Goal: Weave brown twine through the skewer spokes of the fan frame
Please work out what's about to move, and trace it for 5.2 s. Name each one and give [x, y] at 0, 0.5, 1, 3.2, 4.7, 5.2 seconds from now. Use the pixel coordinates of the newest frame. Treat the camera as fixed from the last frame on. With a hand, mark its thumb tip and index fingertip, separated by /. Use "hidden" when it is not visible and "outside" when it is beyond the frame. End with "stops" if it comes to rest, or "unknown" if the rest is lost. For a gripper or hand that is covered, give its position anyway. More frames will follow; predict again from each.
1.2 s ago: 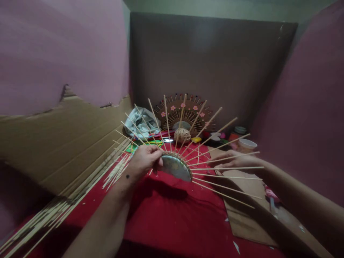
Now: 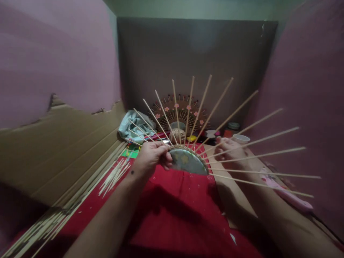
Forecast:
semicircular fan frame with skewer spokes: [187, 157] [198, 177] [198, 179] [203, 147] hidden [200, 150]
brown twine strand: [206, 150] [194, 162] [193, 164] [190, 138] [187, 142] [188, 142]
left hand: [171, 147]/[170, 153] [184, 163]/[184, 169] [185, 164]/[185, 169] [184, 145]/[187, 140] [184, 144]/[188, 145] [184, 145]/[189, 145]
right hand: [217, 138]/[220, 147] [194, 164]/[192, 161] [197, 164]/[198, 164] [205, 158]/[206, 163] unknown

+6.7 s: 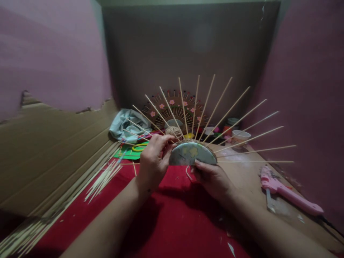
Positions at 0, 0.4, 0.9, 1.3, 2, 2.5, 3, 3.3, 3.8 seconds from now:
semicircular fan frame with skewer spokes: [192, 150] [193, 153] [190, 157] [186, 162] [182, 188] [186, 191] [184, 190] [183, 182] [182, 172]
brown twine strand: [177, 142] [181, 144] [181, 147] [181, 152] [201, 157] [204, 140] [207, 142] [206, 143] [195, 163]
left hand: [174, 146]/[174, 140] [178, 149]/[176, 135] [175, 147]/[173, 128] [173, 150]/[167, 124] [175, 169]/[186, 144] [181, 172]/[190, 149] [178, 170]/[187, 149] [176, 165]/[182, 143] [176, 159]/[175, 134]
right hand: [195, 162]/[195, 167] [191, 167]/[193, 176] [189, 170]/[187, 180] [188, 180]/[185, 181] [220, 140]/[220, 143] [221, 118]/[221, 122] [227, 116]/[230, 120] [226, 131]/[231, 135] [213, 174]/[203, 164]

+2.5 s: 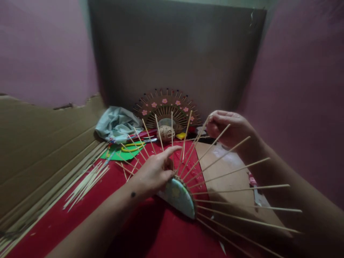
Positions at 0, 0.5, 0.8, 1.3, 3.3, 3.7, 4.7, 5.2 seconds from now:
semicircular fan frame with skewer spokes: [177, 192] [176, 191] [175, 183] [173, 173] [173, 177] [177, 162] [183, 155] [182, 155]
brown twine strand: [197, 140] [199, 141] [198, 142] [187, 162] [178, 164] [171, 152] [181, 147] [180, 146]
left hand: [173, 173]/[182, 149] [170, 171]/[180, 148] [168, 166]/[174, 143] [168, 159]/[167, 133] [168, 161]/[172, 140] [152, 145]/[159, 134] [181, 196]/[179, 201] unknown
right hand: [213, 117]/[213, 121] [218, 116]/[222, 119] [217, 130]/[222, 135] [205, 173]/[195, 163] [184, 208]/[177, 168] [192, 174]/[184, 163] [199, 164]/[192, 159] [199, 163]/[193, 159]

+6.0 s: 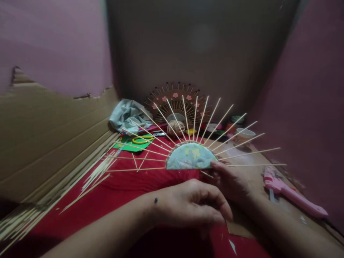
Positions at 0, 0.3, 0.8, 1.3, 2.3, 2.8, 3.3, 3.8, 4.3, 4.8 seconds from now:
semicircular fan frame with skewer spokes: [191, 152] [190, 156] [188, 157] [191, 153] [194, 154] [195, 154] [194, 155] [198, 150] [196, 150] [195, 157]
brown twine strand: [189, 142] [187, 145] [186, 146] [190, 146] [180, 145] [180, 145] [179, 147] [181, 142] [183, 141] [187, 144]
left hand: [224, 224]/[234, 223] [224, 228]/[234, 226] [221, 201]/[226, 202] [208, 177]/[209, 175] [177, 144]/[176, 147] [175, 148]/[176, 150] [176, 149]/[174, 154] [174, 144]/[178, 145] [173, 141]/[179, 143] [180, 142]/[182, 134]
right hand: [211, 160]/[202, 156] [209, 164]/[201, 157] [211, 166]/[204, 169] [210, 166]/[201, 161] [212, 164]/[205, 150] [213, 162]/[204, 150] [212, 162]/[202, 154] [218, 158]/[208, 148] [216, 160]/[206, 149] [214, 167]/[208, 150]

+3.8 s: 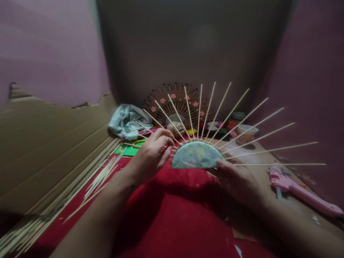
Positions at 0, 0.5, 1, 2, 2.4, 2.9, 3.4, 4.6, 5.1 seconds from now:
semicircular fan frame with skewer spokes: [197, 151] [195, 152] [194, 159] [197, 175] [197, 171] [202, 171] [197, 164] [187, 183] [178, 180]
brown twine strand: [178, 145] [180, 144] [185, 147] [188, 160] [192, 157] [195, 161] [205, 158] [220, 134] [210, 126]
left hand: [171, 147]/[176, 148] [169, 144]/[176, 146] [177, 145]/[179, 136] [179, 164]/[184, 153] [181, 155]/[186, 135] [191, 161]/[190, 169] [187, 153]/[182, 166] [187, 171]/[181, 179] [181, 168]/[174, 172]
right hand: [218, 159]/[207, 148] [216, 161]/[206, 149] [214, 169]/[207, 151] [210, 199]/[210, 157] [211, 181]/[206, 160] unknown

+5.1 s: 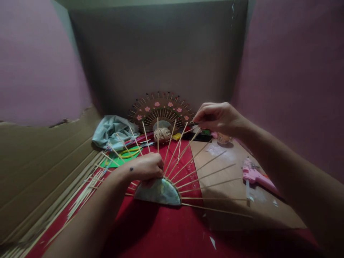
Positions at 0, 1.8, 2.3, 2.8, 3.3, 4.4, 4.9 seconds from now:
semicircular fan frame with skewer spokes: [159, 188] [156, 183] [157, 185] [155, 197] [144, 224] [168, 171] [169, 159]
brown twine strand: [182, 136] [166, 166] [177, 164] [176, 171] [170, 188] [173, 158] [167, 149]
left hand: [161, 176]/[155, 181] [154, 171]/[148, 178] [155, 176]/[152, 183] [155, 185]/[164, 170] [161, 199]/[164, 200] [166, 152]/[167, 156] [160, 148]/[155, 142]
right hand: [200, 126]/[197, 123] [175, 172]/[166, 167] [170, 192]/[168, 189] [174, 205]/[162, 201] [176, 202]/[167, 210] [177, 193]/[168, 184] [181, 171]/[183, 177]

